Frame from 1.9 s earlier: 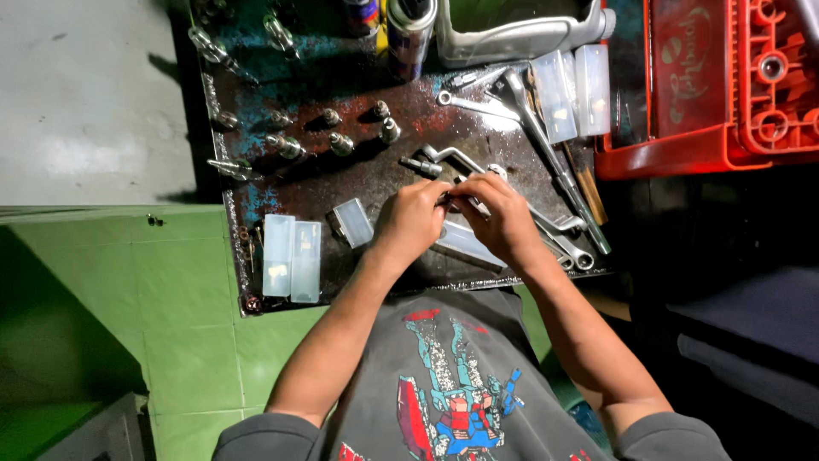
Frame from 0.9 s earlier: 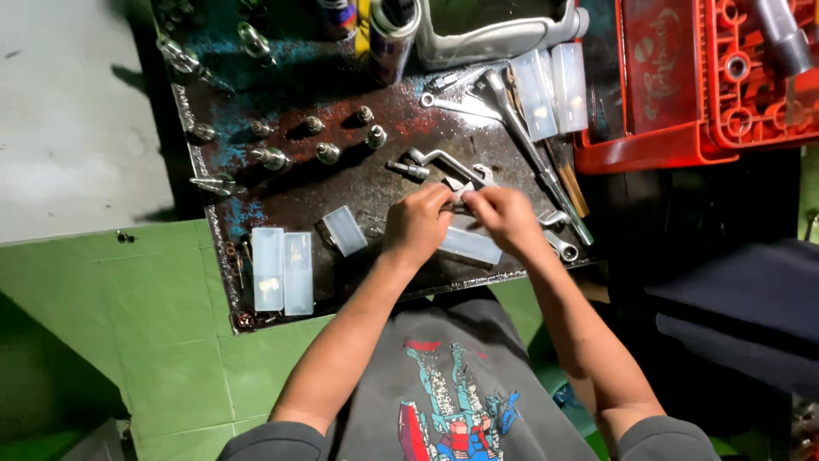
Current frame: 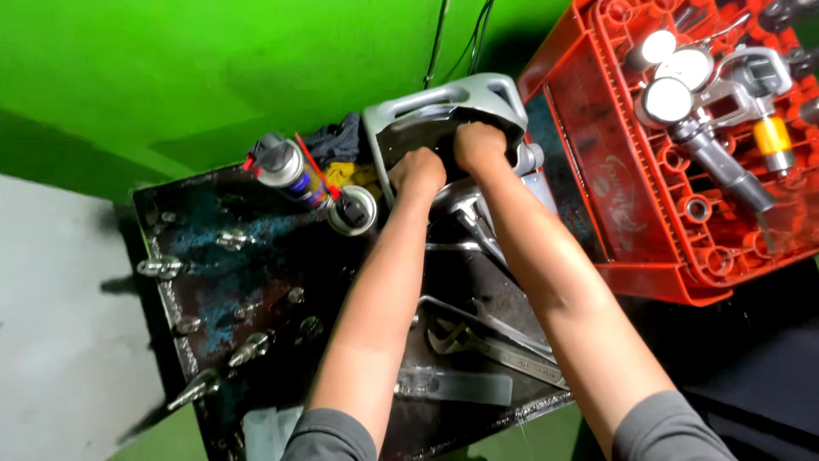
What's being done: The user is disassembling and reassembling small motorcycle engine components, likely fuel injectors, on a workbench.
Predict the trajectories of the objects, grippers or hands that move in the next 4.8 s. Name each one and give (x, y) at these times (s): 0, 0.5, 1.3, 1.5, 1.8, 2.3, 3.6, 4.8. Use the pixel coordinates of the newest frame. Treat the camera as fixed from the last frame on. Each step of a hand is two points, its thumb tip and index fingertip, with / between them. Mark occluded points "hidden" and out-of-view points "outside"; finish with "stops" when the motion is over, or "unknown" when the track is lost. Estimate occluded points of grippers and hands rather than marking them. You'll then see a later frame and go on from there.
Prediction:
small metal injector nozzle cap: (450, 195) (464, 127) (591, 316) (631, 279) (623, 288) (618, 278) (620, 290) (633, 280)
left hand: (433, 164)/(429, 170) (437, 149)/(447, 143) (549, 307)/(549, 299) (631, 322)/(622, 304) (643, 302)/(619, 265) (637, 302)/(619, 264) (613, 301)/(615, 272) (619, 305)/(609, 260)
right hand: (463, 148)/(469, 147) (457, 141)/(458, 120) (587, 319)/(582, 296) (621, 284)/(626, 274) (615, 297)/(621, 286) (610, 280)/(616, 276) (610, 299)/(617, 287) (619, 286)/(626, 279)

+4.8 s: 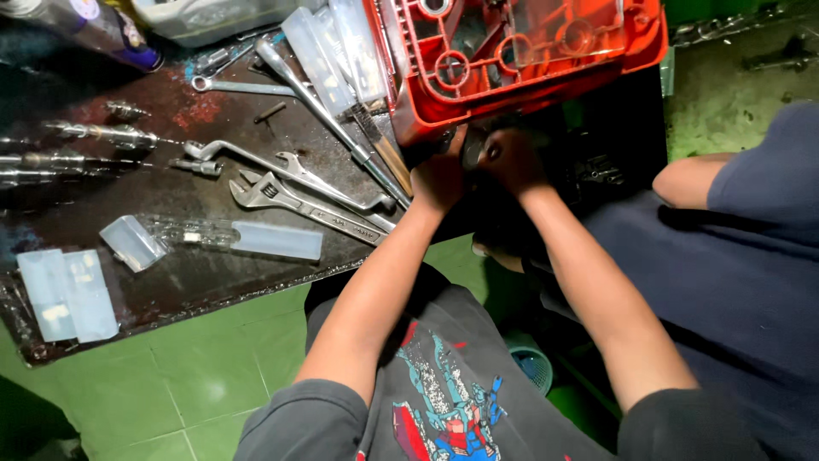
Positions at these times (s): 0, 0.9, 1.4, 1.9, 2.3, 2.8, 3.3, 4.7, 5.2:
small metal injector nozzle cap: (491, 151) hidden hidden hidden outside (13, 69) outside outside outside
left hand: (471, 177)/(462, 124) (461, 179)/(469, 134) (245, 234)/(238, 214) (72, 291)/(72, 275) (36, 274)/(37, 257) outside outside outside (16, 230)/(7, 209)
right hand: (476, 157)/(486, 151) (478, 183)/(482, 160) (244, 96)/(235, 74) outside outside (90, 75)/(114, 61) outside outside outside

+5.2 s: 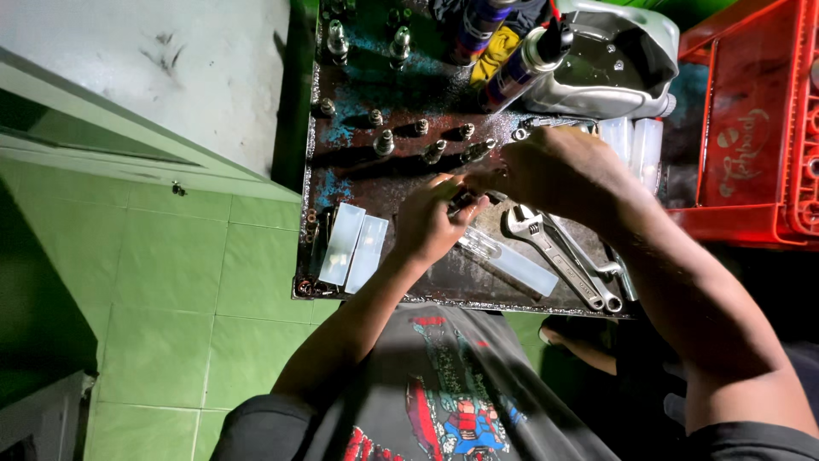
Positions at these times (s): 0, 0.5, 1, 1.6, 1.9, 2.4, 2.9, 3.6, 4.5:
small metal injector nozzle cap: (490, 179) (491, 180) (493, 188) (498, 184) (496, 182) (493, 183) (490, 193) (488, 198) (470, 197)
left hand: (483, 201)/(471, 184) (476, 206)/(471, 182) (474, 210)/(470, 188) (477, 215)/(474, 194) (480, 216)/(477, 194) (477, 220)/(475, 196) (476, 218)/(471, 200) (480, 224)/(477, 211) (439, 220)/(448, 216)
right hand: (482, 177)/(508, 180) (485, 192)/(511, 184) (482, 200)/(496, 185) (490, 196)/(509, 189) (489, 186)/(511, 191) (502, 196)/(511, 195) (481, 215)/(505, 201) (496, 209)/(513, 206) (469, 193)/(481, 228)

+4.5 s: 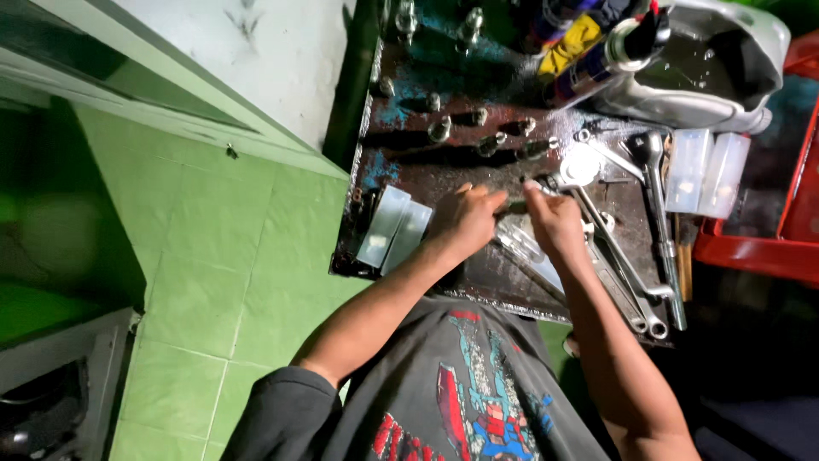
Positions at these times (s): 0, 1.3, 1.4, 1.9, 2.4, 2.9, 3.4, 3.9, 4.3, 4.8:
metal fuel injector body: (507, 202) (379, 122) (386, 122) stops
small metal injector nozzle cap: (526, 195) (376, 113) (384, 114) stops
clear plastic insert tray: (513, 238) (513, 238) (513, 238) (513, 238) (513, 238) (513, 238) (513, 238) (513, 238) (513, 238) (499, 227)
small metal nozzle piece: hidden hidden hidden hidden hidden hidden hidden (373, 204) (368, 192) (478, 215)
left hand: (488, 214)/(499, 210) (391, 129)/(378, 108) (381, 139)/(353, 124) (444, 233)/(439, 223) (445, 242)/(442, 233) (461, 267)/(466, 262) (362, 219)/(366, 215) (362, 213)/(369, 203) (370, 195)/(373, 192) (490, 212)/(492, 210)
right hand: (524, 190)/(531, 227) (539, 261)/(543, 272) (539, 259)/(542, 267) (526, 274)/(551, 240) (513, 278)/(531, 255) (464, 277)/(470, 261) (526, 262)/(532, 250) (528, 263)/(529, 253) (529, 264)/(534, 252) (504, 236)/(503, 227)

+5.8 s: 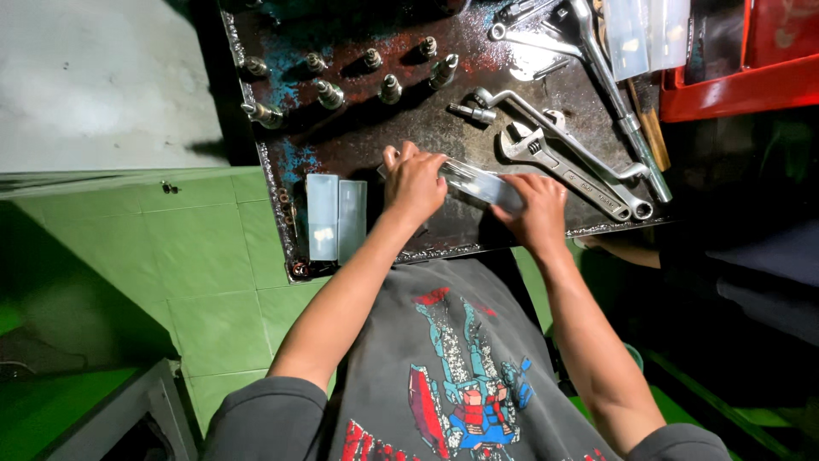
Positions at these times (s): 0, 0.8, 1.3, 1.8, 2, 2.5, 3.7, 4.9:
long translucent plastic case sleeve: (499, 192) (486, 202) (525, 188) (670, 68) (707, 14) (758, 15) stops
short translucent plastic case cap: hidden (437, 187) (477, 180) (674, 7) outside outside stops
translucent plastic case with label: (352, 220) (352, 220) (352, 220) (352, 220) (352, 220) (356, 205) (425, 191) (448, 187)
left hand: (440, 180)/(446, 161) (438, 210)/(453, 173) (470, 206)/(486, 162) (480, 174)/(477, 141) (465, 203)/(458, 179) (366, 227)/(348, 222) (402, 193)/(380, 195) (431, 196)/(418, 187)
right hand: (495, 212)/(502, 178) (488, 222)/(494, 188) (585, 161)/(575, 125) (624, 93)/(625, 89) (639, 56)/(688, 21) (549, 165)/(547, 144) (463, 200)/(460, 195) (470, 204)/(468, 202)

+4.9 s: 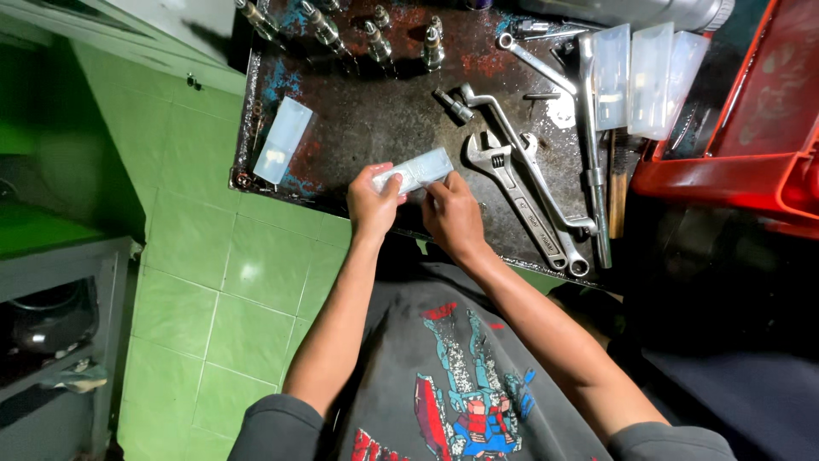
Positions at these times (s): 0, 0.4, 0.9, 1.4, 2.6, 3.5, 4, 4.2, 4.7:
translucent plastic case with label: (413, 172) (407, 182) (410, 183) (413, 174) outside outside outside outside (464, 234)
left hand: (398, 175)/(392, 163) (406, 184)/(400, 169) (392, 199)/(388, 170) (410, 182)/(401, 165) outside outside outside outside (449, 263)/(462, 232)
right hand: (428, 197)/(427, 194) (424, 166)/(422, 159) (451, 203)/(455, 190) (420, 179)/(417, 174) outside outside outside outside (480, 269)/(510, 235)

